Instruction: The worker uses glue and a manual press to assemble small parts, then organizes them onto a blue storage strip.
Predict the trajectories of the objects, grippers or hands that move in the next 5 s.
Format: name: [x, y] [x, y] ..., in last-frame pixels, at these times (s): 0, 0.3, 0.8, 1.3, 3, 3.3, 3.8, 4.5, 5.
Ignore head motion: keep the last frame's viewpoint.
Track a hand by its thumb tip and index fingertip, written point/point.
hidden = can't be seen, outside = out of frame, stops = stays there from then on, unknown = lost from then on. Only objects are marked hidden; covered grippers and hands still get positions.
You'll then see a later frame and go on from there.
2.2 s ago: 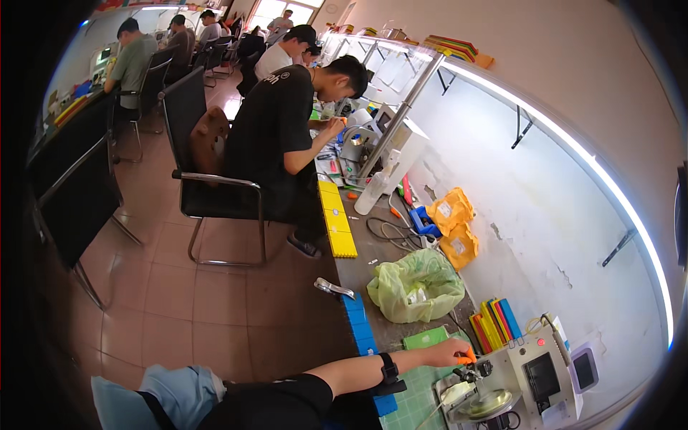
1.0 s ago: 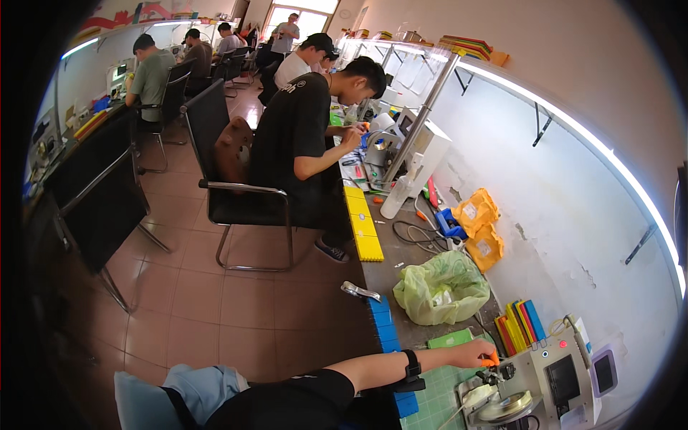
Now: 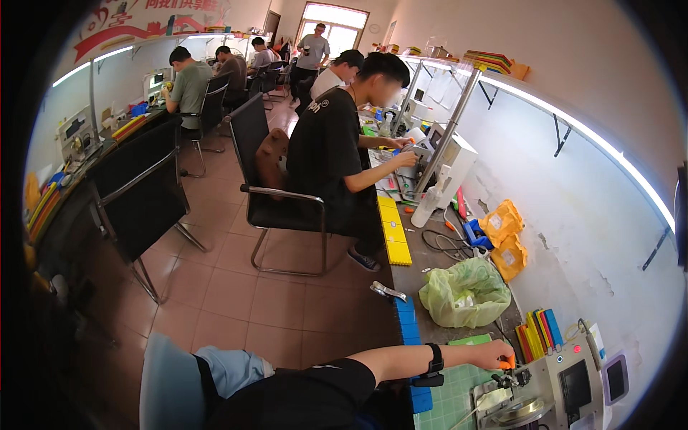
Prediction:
right hand: outside outside outside outside outside outside outside outside outside/[396, 429]

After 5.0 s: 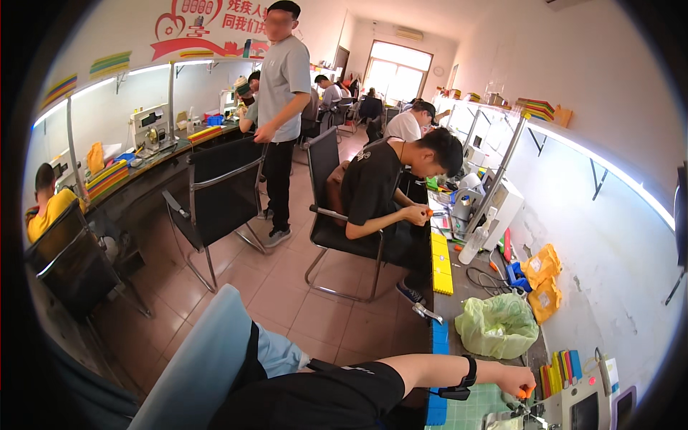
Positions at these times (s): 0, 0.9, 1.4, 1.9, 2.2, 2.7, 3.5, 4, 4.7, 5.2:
left hand: [521, 398]/[523, 398] [520, 399]/[522, 398] [520, 399]/[522, 399] [521, 400]/[523, 399] [521, 399]/[523, 399] [521, 400]/[523, 400] [521, 400]/[524, 400] [489, 359]/[503, 355] outside unknown

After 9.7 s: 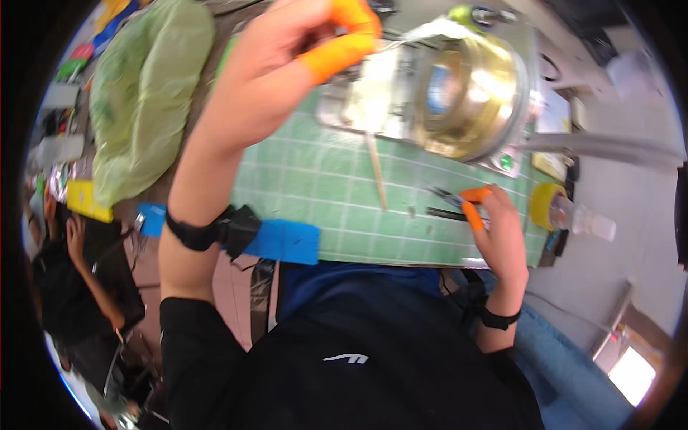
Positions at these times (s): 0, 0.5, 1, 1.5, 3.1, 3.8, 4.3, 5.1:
blue thread snips: [454, 200] [351, 243] [383, 111] [374, 98] [463, 198] hidden hidden hidden
left hand: [369, 48]/[368, 42] [365, 50]/[361, 41] [361, 49]/[354, 40] [363, 50]/[362, 43] [207, 143]/[190, 126] [240, 172]/[239, 163] [337, 69]/[339, 22] [390, 18]/[388, 12]
right hand: [460, 211]/[466, 201] [372, 222]/[338, 222] [414, 109]/[381, 132] [409, 94]/[372, 101] [451, 191]/[457, 165] [372, 183]/[364, 162] [387, 128]/[372, 82] [392, 24]/[374, 23]

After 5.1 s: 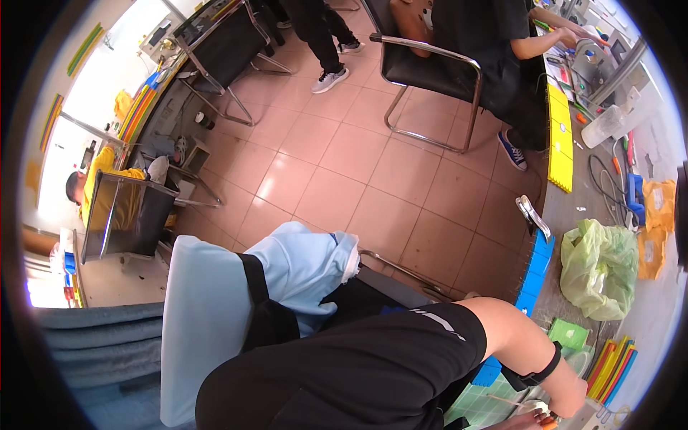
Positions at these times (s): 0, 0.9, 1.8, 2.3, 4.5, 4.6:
left hand: [554, 406]/[557, 404] [542, 407]/[548, 412] [559, 377]/[569, 394] [547, 396]/[554, 401] [556, 407]/[561, 406] [556, 407]/[561, 406]
right hand: [556, 414]/[558, 405] [534, 411]/[539, 409] [553, 384]/[562, 377] [541, 400]/[548, 398] outside outside

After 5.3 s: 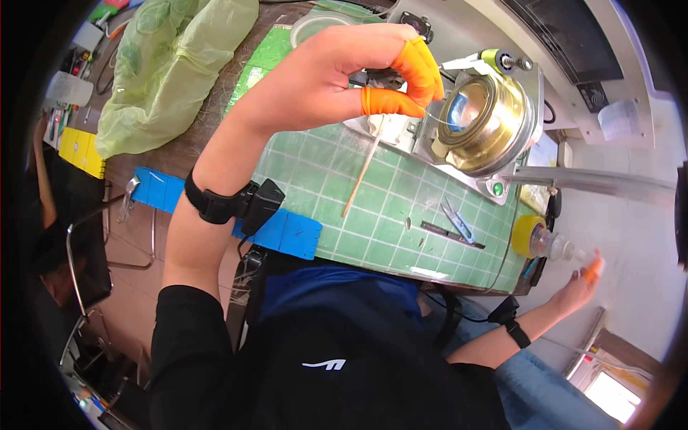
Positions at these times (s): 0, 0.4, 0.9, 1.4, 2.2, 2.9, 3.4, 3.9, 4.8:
small white glue bottle with needle tip: [591, 261] [628, 188] [561, 113] [558, 112] [612, 280] [577, 255] [577, 255] hidden hidden
black tweezers: [451, 234] [451, 234] [451, 234] [451, 234] [451, 234] [451, 234] [441, 274] [578, 174] [612, 238]
left hand: [412, 117]/[411, 97] [424, 116]/[424, 97] [423, 117]/[421, 98] [422, 115]/[421, 97] [368, 92]/[361, 82] [386, 99]/[386, 83] [404, 130]/[404, 114] [419, 118]/[418, 101] [413, 120]/[409, 102]
right hand: [589, 258]/[590, 250] [666, 263]/[646, 168] [605, 127]/[587, 99] [600, 122]/[582, 95] [614, 277]/[612, 273] [456, 255]/[461, 240] [437, 291]/[434, 281] [601, 198]/[583, 155] [641, 269]/[621, 231]

